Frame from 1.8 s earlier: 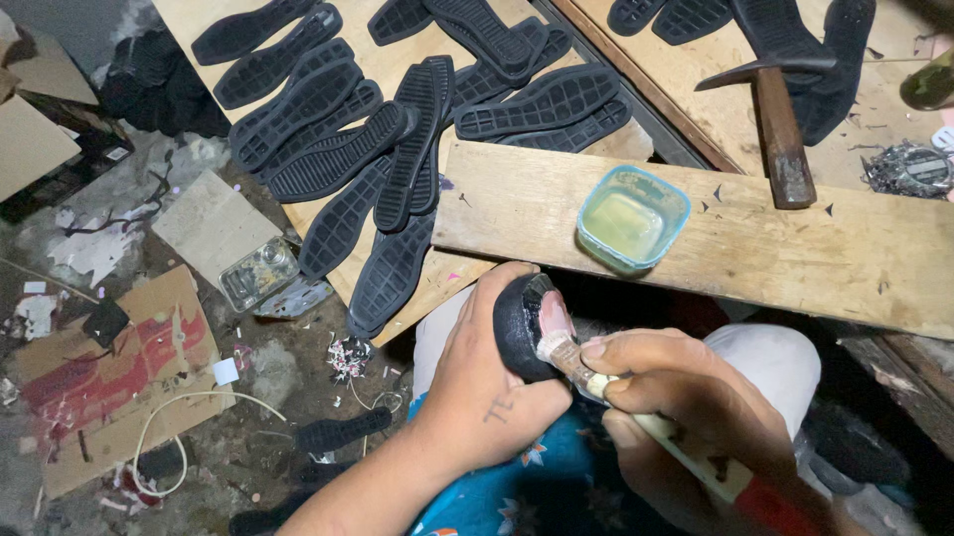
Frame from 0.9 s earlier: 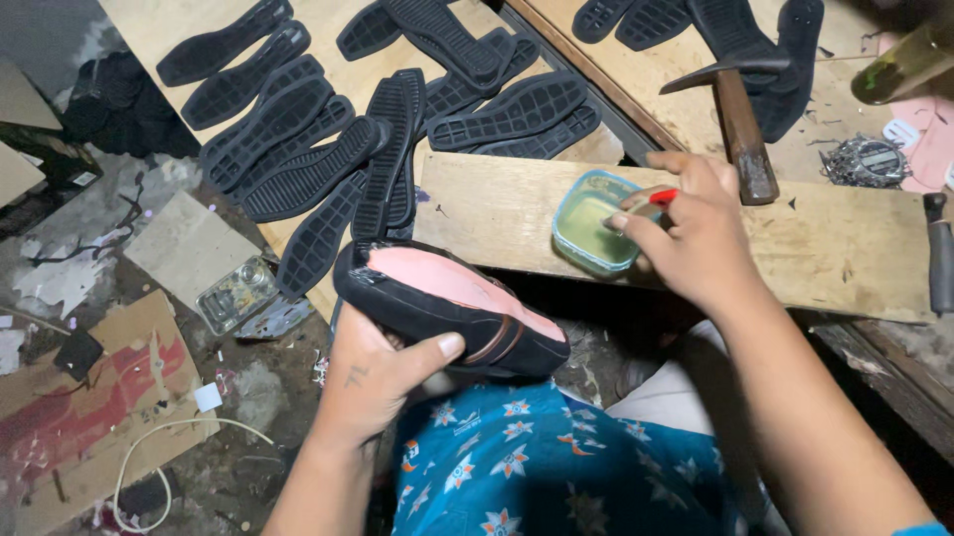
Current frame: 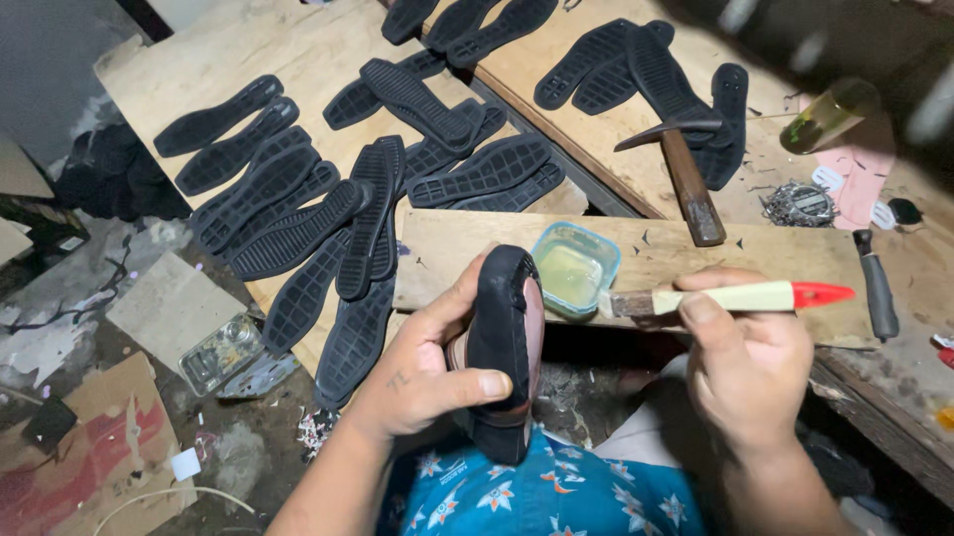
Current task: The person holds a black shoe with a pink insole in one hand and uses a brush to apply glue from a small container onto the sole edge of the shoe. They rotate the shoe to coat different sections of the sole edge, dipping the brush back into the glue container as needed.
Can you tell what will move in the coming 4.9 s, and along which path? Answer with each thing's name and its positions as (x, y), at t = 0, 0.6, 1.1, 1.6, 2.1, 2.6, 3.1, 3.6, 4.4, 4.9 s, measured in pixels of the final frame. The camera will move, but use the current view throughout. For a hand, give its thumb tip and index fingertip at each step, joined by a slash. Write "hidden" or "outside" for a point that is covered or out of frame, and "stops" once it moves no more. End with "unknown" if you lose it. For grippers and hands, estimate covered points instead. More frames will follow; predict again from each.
black shoe with pink insole: (504, 351) (528, 340) (525, 349) (523, 345) (527, 357) (535, 362) (533, 360) (535, 360) (534, 358) (532, 353)
glue brush with cream and red handle: (726, 299) (715, 329) (696, 354) (675, 319) (643, 328) (643, 319) (642, 325) (648, 305) (638, 308) (638, 323)
left hand: (499, 390)/(502, 260) (542, 398)/(534, 258) (535, 386)/(522, 249) (530, 361)/(516, 236) (528, 343)/(520, 237) (527, 333)/(532, 242) (521, 323)/(533, 242) (525, 318)/(532, 233) (525, 318)/(535, 233) (514, 305)/(526, 231)
right hand: (698, 302)/(689, 289) (661, 323)/(674, 296) (632, 343)/(645, 318) (620, 310)/(637, 284) (595, 311)/(612, 284) (594, 305)/(614, 279) (593, 314)/(607, 283) (600, 295)/(617, 267) (593, 303)/(602, 273) (590, 314)/(599, 289)

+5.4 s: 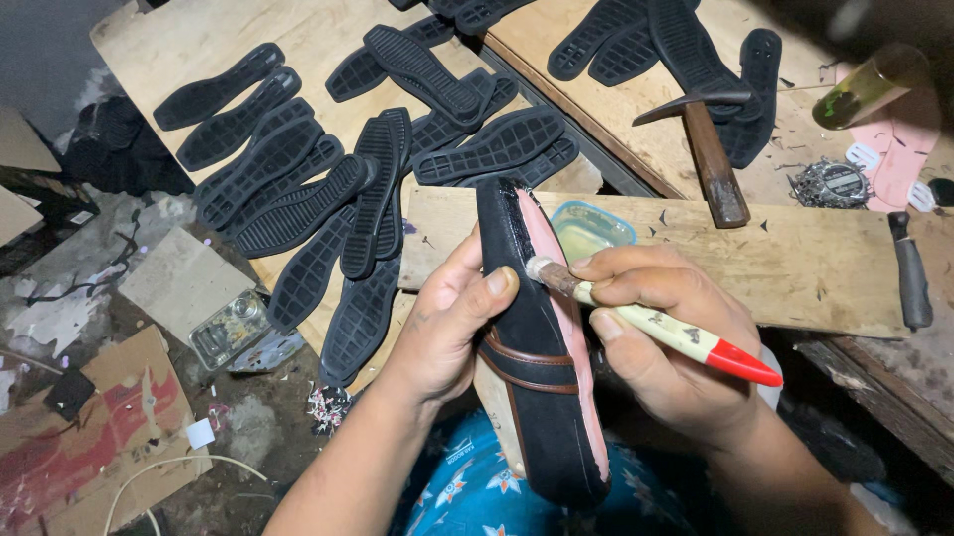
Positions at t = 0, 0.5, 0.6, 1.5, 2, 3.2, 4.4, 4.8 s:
black shoe with pink insole: (540, 339) (494, 353) (486, 354) (510, 354) (525, 359) (515, 349) (509, 331) (508, 330)
glue brush with cream and red handle: (653, 322) (630, 232) (602, 235) (731, 274) (707, 267) (651, 323) (656, 364) (657, 365)
left hand: (506, 276)/(533, 226) (414, 270)/(489, 270) (419, 306)/(480, 296) (483, 355)/(501, 288) (509, 373)/(516, 289) (494, 339)/(503, 282) (483, 326)/(490, 263) (485, 332)/(487, 263)
right hand: (602, 317)/(608, 292) (607, 248)/(614, 239) (586, 252)/(597, 233) (703, 277)/(695, 261) (663, 269)/(672, 245) (601, 321)/(615, 298) (606, 359)/(622, 332) (607, 365)/(615, 338)

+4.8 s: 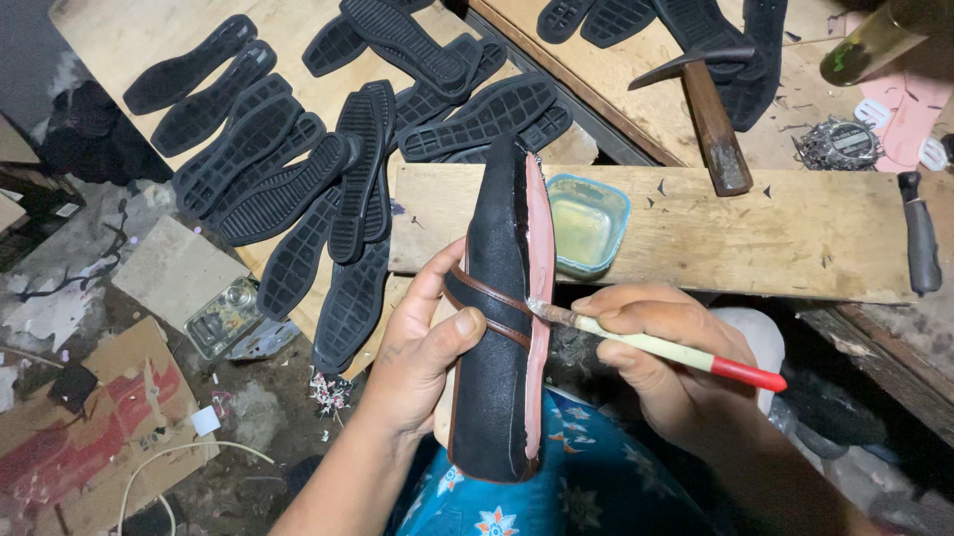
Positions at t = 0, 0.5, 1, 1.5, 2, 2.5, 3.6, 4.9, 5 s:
black shoe with pink insole: (501, 313) (501, 311) (495, 345) (454, 313) (452, 307) (505, 315) (509, 316) (500, 306) (503, 307)
glue brush with cream and red handle: (656, 345) (640, 372) (675, 232) (623, 211) (650, 226) (657, 365) (649, 360) (665, 369) (665, 351)
left hand: (476, 317)/(477, 244) (470, 311)/(477, 244) (466, 336)/(492, 271) (438, 316)/(427, 271) (396, 304)/(448, 264) (471, 317)/(484, 249) (481, 318)/(485, 254) (477, 306)/(471, 245) (482, 312)/(476, 248)
right hand: (604, 346)/(612, 318) (584, 365)/(601, 331) (637, 243)/(640, 221) (608, 224)/(616, 209) (636, 236)/(637, 233) (608, 354)/(618, 333) (597, 358)/(611, 327) (605, 386)/(610, 359) (616, 370)/(615, 347)

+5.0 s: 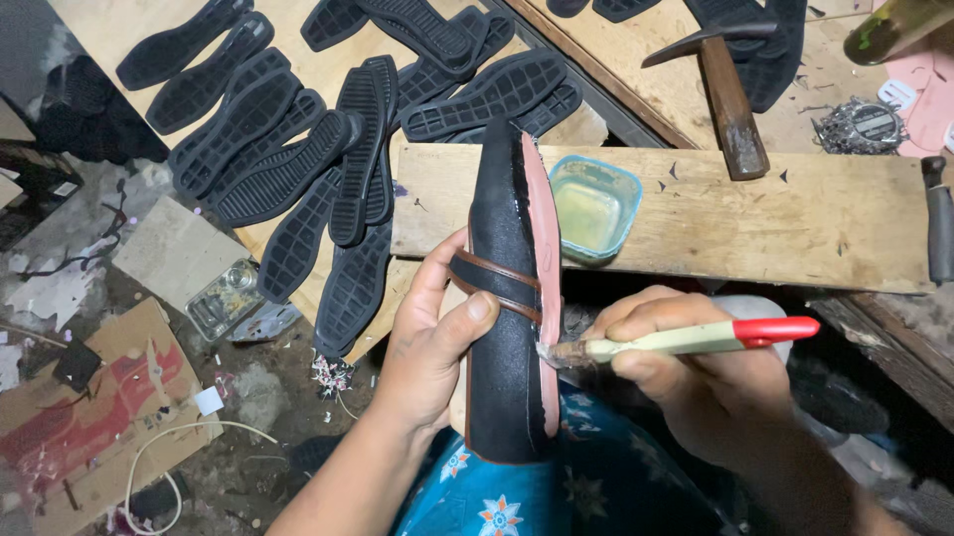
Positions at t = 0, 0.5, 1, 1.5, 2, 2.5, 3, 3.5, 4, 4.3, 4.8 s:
black shoe with pink insole: (510, 293) (508, 295) (510, 286) (499, 267) (492, 265) (448, 276) (428, 248) (511, 241) (513, 235) (511, 234) (504, 223)
glue brush with cream and red handle: (678, 341) (677, 366) (655, 386) (648, 388) (649, 425) (622, 201) (662, 210) (678, 303) (683, 341) (668, 347) (664, 364)
left hand: (488, 299)/(482, 232) (491, 301)/(486, 231) (486, 290)/(475, 228) (488, 299)/(455, 216) (474, 292)/(450, 215) (390, 277)/(451, 256) (369, 286)/(441, 264) (490, 301)/(469, 218) (501, 307)/(459, 215) (500, 305)/(460, 214) (494, 294)/(451, 210)
right hand: (626, 360)/(626, 336) (617, 371)/(624, 340) (603, 380)/(610, 353) (598, 378)/(610, 346) (587, 418)/(602, 381) (602, 217)/(617, 199) (634, 220)/(642, 201) (630, 304)/(644, 274) (625, 340)/(637, 307) (607, 338)/(621, 308) (606, 357)/(621, 325)

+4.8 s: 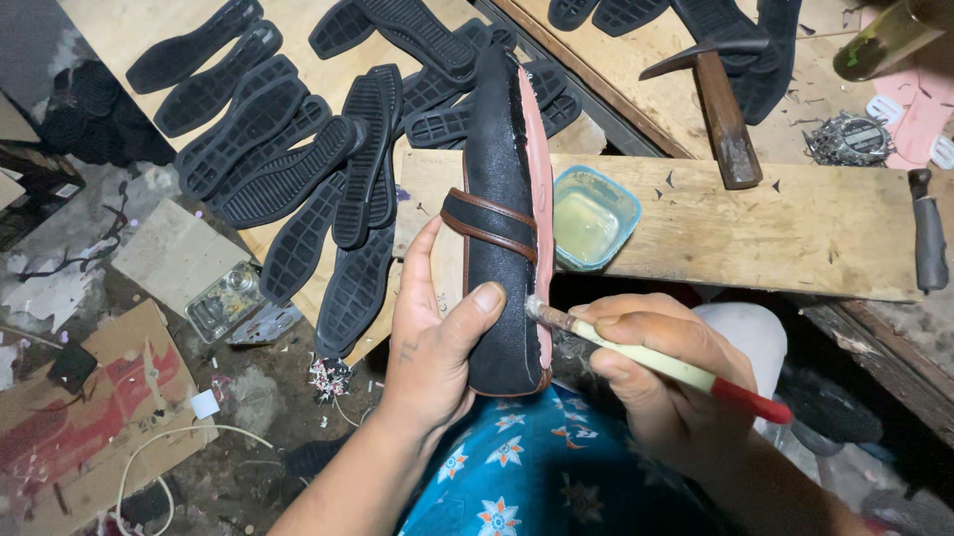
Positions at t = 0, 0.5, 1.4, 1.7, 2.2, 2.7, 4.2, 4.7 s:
black shoe with pink insole: (505, 225) (496, 225) (494, 231) (496, 234) (494, 236) (497, 242) (495, 256) (511, 277)
glue brush with cream and red handle: (659, 362) (659, 409) (657, 367) (667, 354) (650, 355) (650, 354) (765, 258) (709, 165)
left hand: (495, 292)/(454, 212) (482, 267)/(454, 208) (475, 262)/(454, 215) (473, 257)/(468, 219) (467, 254)/(467, 224) (458, 245)/(493, 233) (413, 276)/(491, 224) (335, 304)/(453, 259)
right hand: (603, 355)/(618, 323) (598, 401)/(605, 368) (607, 365)/(611, 334) (614, 355)/(616, 323) (600, 355)/(603, 328) (600, 359)/(600, 333) (704, 250)/(715, 215) (710, 192)/(702, 133)

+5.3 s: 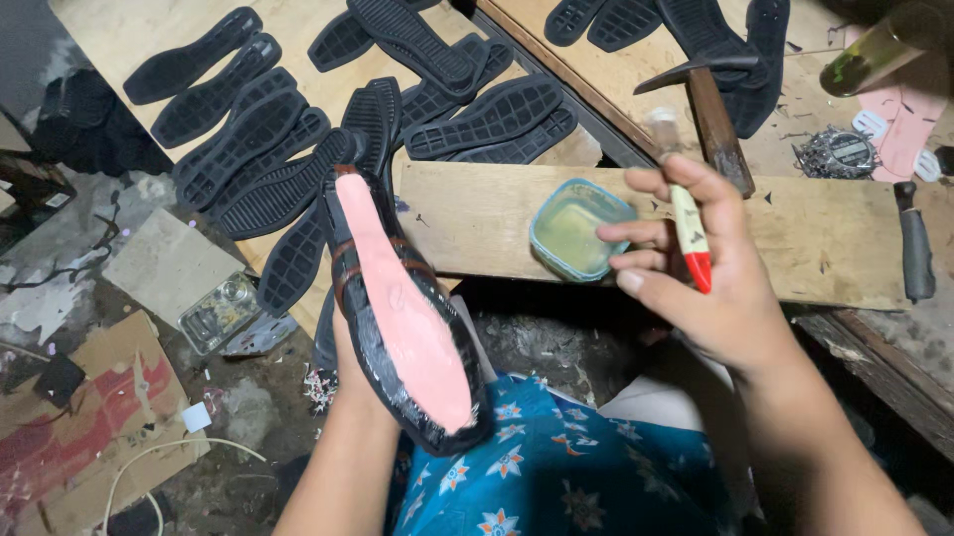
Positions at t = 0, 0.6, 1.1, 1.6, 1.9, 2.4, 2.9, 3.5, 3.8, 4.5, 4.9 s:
black shoe with pink insole: (402, 305) (436, 289) (471, 294) (503, 288) (500, 291) (503, 293) (495, 309) (490, 314) (488, 311) (485, 300) (467, 251)
glue brush with cream and red handle: (684, 211) (598, 208) (684, 258) (692, 326) (711, 310) (689, 322) (696, 300) (661, 308) (646, 313) (599, 306) (569, 358)
left hand: (336, 257)/(398, 245) (373, 264)/(450, 246) (428, 312)/(467, 241) (489, 346)/(482, 227) (495, 354)/(475, 232) (484, 342)/(479, 233) (471, 328)/(474, 249) (472, 322)/(467, 254) (471, 316)/(468, 254) (453, 251)/(497, 253) (425, 192)/(472, 163)
right hand: (637, 280)/(672, 169) (586, 228)/(581, 208) (662, 262)/(645, 256) (631, 307)/(650, 280) (649, 296)/(663, 274) (629, 307)/(645, 275) (640, 280)/(653, 255) (608, 295)/(621, 266) (594, 304)/(606, 273) (562, 320)/(558, 300) (540, 366)/(534, 334)

